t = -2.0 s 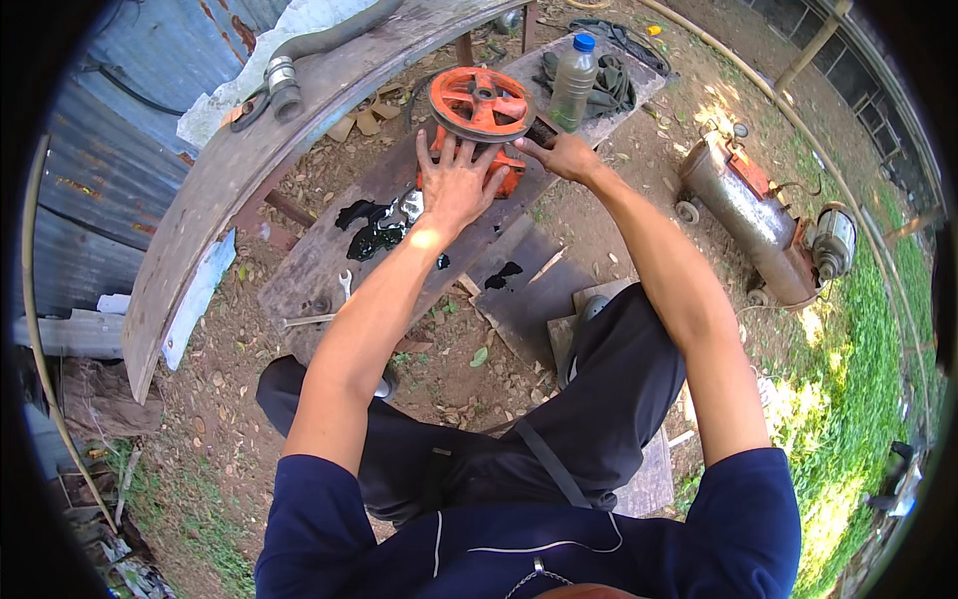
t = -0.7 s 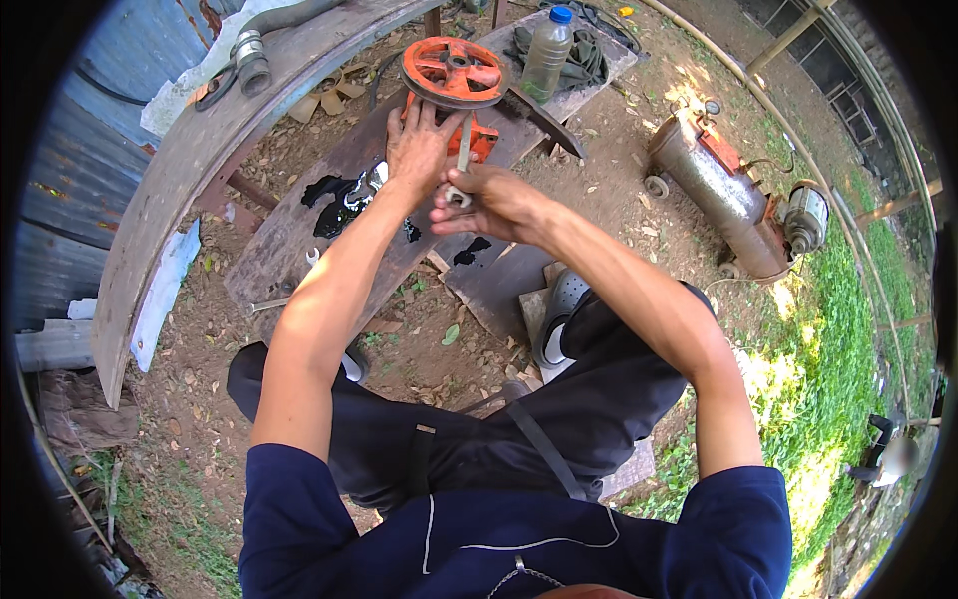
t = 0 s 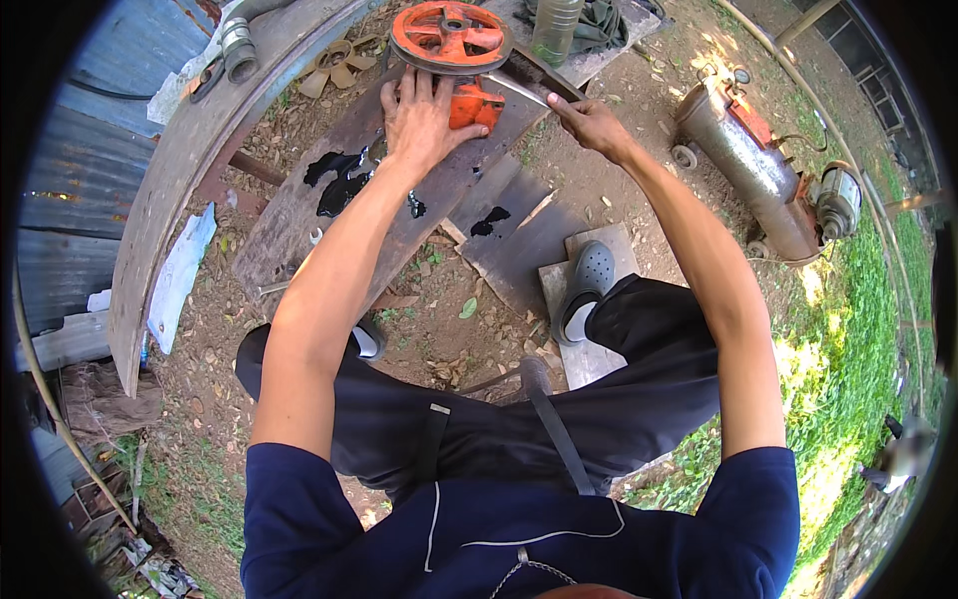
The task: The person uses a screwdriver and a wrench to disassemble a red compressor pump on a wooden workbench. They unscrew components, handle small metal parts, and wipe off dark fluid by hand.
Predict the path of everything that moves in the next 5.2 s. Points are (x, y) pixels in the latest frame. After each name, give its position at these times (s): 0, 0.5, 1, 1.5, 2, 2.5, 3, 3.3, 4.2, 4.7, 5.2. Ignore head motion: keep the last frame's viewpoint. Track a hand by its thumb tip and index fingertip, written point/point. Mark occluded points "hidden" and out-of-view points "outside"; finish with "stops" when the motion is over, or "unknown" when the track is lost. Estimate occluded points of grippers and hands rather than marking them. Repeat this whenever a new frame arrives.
silver combination wrench: (530, 94) (524, 89) (482, 118) (491, 131) (412, 103) (521, 136) (527, 93) (529, 84) (493, 117) (445, 135) (526, 101)
left hand: (484, 129)/(447, 69) (485, 131)/(464, 74) (467, 125)/(469, 72) (461, 134)/(446, 69) (436, 119)/(426, 75) (461, 122)/(442, 70) (465, 122)/(445, 71) (467, 124)/(461, 75) (466, 123)/(469, 76) (453, 121)/(452, 71) (461, 124)/(449, 71)
right hand: (544, 98)/(575, 132) (528, 90)/(569, 120) (479, 125)/(485, 170) (499, 148)/(487, 168) (398, 101)/(372, 117) (518, 177)/(506, 173) (534, 99)/(566, 131) (533, 87)/(568, 116) (491, 121)/(508, 173) (442, 138)/(421, 154) (540, 108)/(534, 129)

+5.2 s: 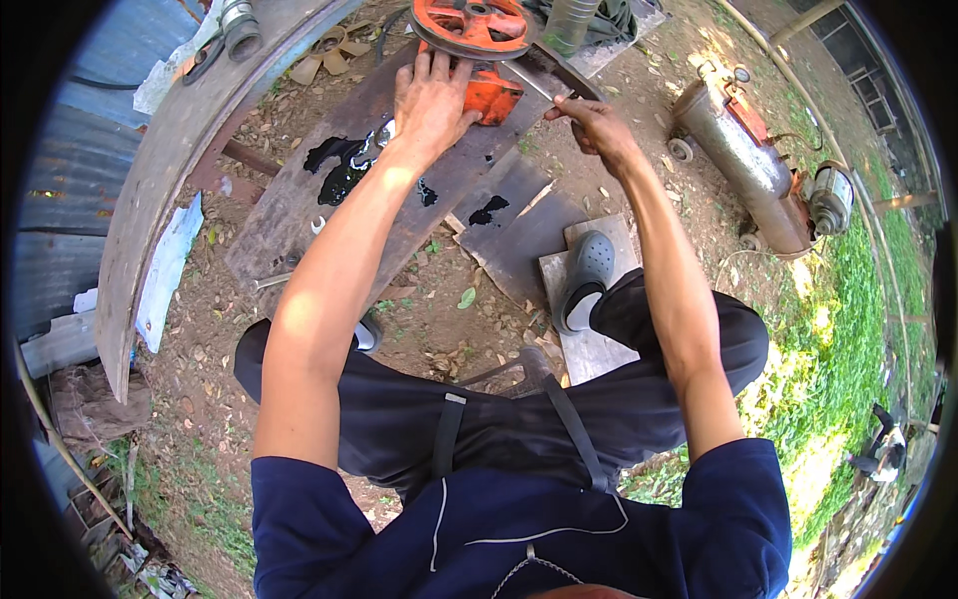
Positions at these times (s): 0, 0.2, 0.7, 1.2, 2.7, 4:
silver combination wrench: (542, 90) (547, 83) (541, 67) (534, 81) (544, 84) (535, 98)
left hand: (474, 111)/(465, 56) (476, 109)/(477, 62) (479, 106)/(483, 59) (478, 107)/(487, 60) (460, 106)/(453, 59) (458, 104)/(483, 60)
right hand: (556, 98)/(548, 119) (556, 87)/(553, 106) (544, 67)/(571, 95) (536, 82)/(572, 124) (552, 88)/(555, 105) (541, 88)/(544, 125)

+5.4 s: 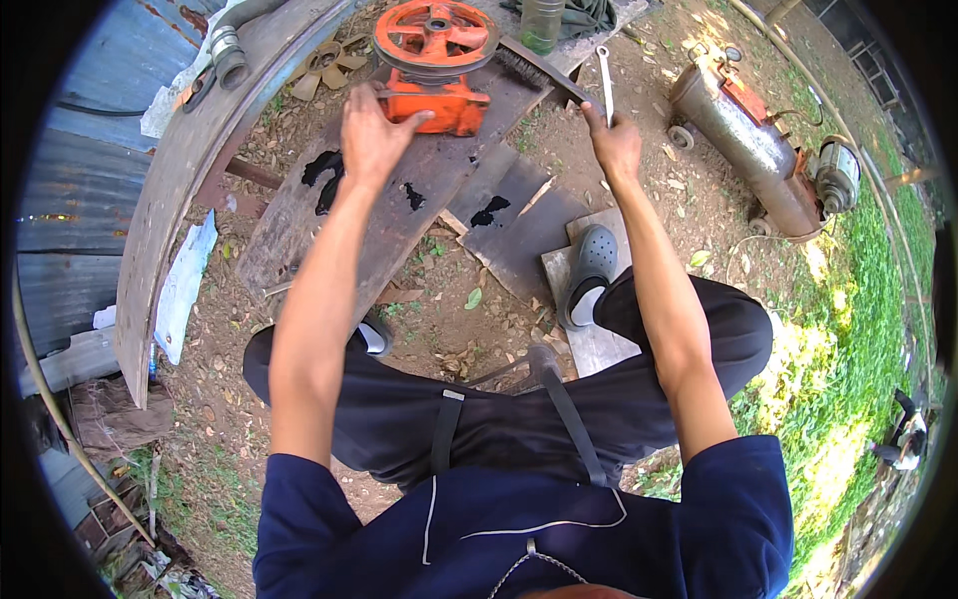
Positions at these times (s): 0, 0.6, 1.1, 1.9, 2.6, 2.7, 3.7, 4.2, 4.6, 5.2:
silver combination wrench: (609, 105) (522, 78) (513, 67) (497, 91) (481, 102) (471, 101) (511, 66) (503, 65) (505, 68) (511, 81)
left hand: (427, 116)/(377, 92) (449, 108)/(398, 101) (446, 107)/(393, 99) (444, 109)/(393, 109) (447, 111)/(398, 110) (448, 109)/(397, 108) (444, 112)/(390, 113) stops
right hand: (572, 108)/(588, 128) (528, 86)/(543, 86) (520, 76)/(532, 72) (496, 109)/(516, 124) (469, 111)/(462, 125) (463, 112)/(451, 122) (504, 68)/(536, 89) (504, 67)/(544, 85) (503, 70)/(533, 84) (513, 82)/(531, 101)

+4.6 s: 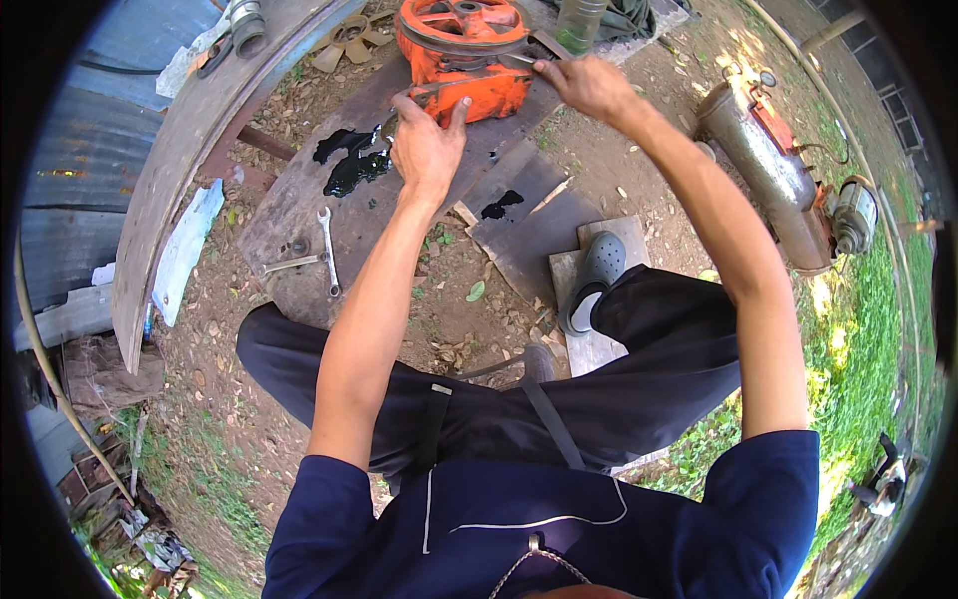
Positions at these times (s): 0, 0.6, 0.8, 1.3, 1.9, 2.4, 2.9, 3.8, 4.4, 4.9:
silver combination wrench: (539, 64) (544, 78) (538, 78) (527, 80) (535, 74) (621, 86) (604, 69) (521, 78) (501, 78) (438, 107)
left hand: (470, 102)/(412, 97) (473, 103)/(413, 97) (472, 101)/(415, 94) (475, 101)/(414, 93) (480, 98)/(419, 92) (466, 105)/(413, 97) (478, 109)/(423, 102) (420, 115)/(391, 92) (460, 92)/(443, 61) (435, 97)/(443, 62)
right hand: (537, 66)/(566, 85) (546, 80)/(562, 101) (537, 81)/(560, 105) (524, 77)/(556, 105) (523, 67)/(560, 89) (601, 62)/(610, 87) (583, 58)/(583, 69) (532, 89)/(537, 81) (506, 89)/(514, 88) (425, 106)/(421, 122)

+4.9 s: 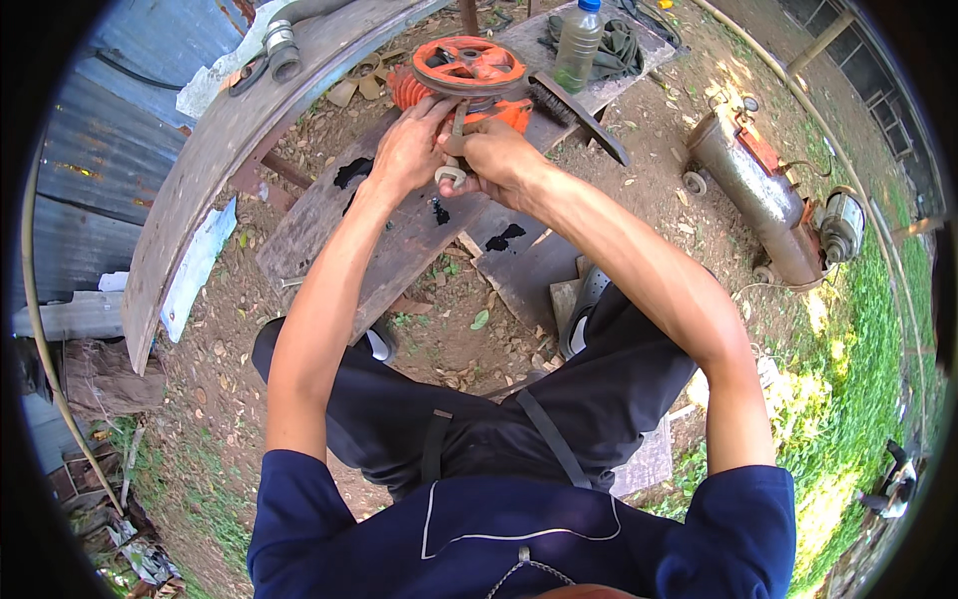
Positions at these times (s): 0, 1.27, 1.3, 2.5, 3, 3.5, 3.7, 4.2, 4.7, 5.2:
silver combination wrench: (455, 138) (485, 148) (493, 149) (528, 126) (525, 114) (438, 136) (436, 150) (525, 121) (523, 117) (449, 150)
left hand: (451, 130)/(458, 98) (438, 129)/(434, 111) (442, 125)/(438, 106) (455, 117)/(452, 94) (456, 124)/(460, 101) (444, 126)/(455, 100) (440, 128)/(445, 94) (450, 129)/(456, 97) stops
right hand: (444, 136)/(440, 150) (486, 167)/(479, 170) (493, 165)/(487, 166) (541, 140)/(542, 129) (541, 119)/(537, 119) (425, 147)/(415, 144) (429, 162)/(421, 155) (547, 128)/(540, 142) (537, 123)/(535, 136) (438, 163)/(424, 173)

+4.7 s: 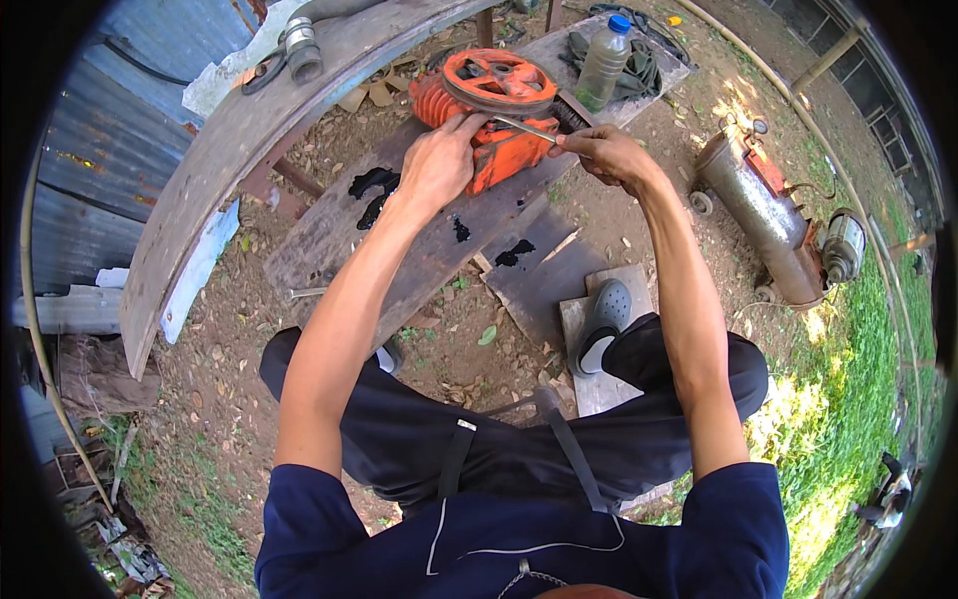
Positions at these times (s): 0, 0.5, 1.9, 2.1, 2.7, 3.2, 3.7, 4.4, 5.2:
silver combination wrench: (546, 136) (475, 168) (550, 151) (504, 171) (381, 149) (557, 156) (550, 123) (482, 167) (514, 169)
left hand: (464, 145)/(485, 117) (457, 145)/(486, 115) (458, 145)/(487, 113) (451, 143)/(485, 113) (439, 142)/(452, 105) (451, 149)/(481, 113) (452, 145)/(475, 107) (451, 150)/(477, 111) (448, 147)/(462, 107)
right hand: (561, 143)/(557, 157) (464, 180)/(448, 190) (568, 157)/(568, 189) (506, 179)/(500, 213) (349, 178)/(333, 189) (576, 165)/(581, 187) (561, 123)/(578, 144) (471, 177)/(465, 204) (522, 195)/(501, 200)

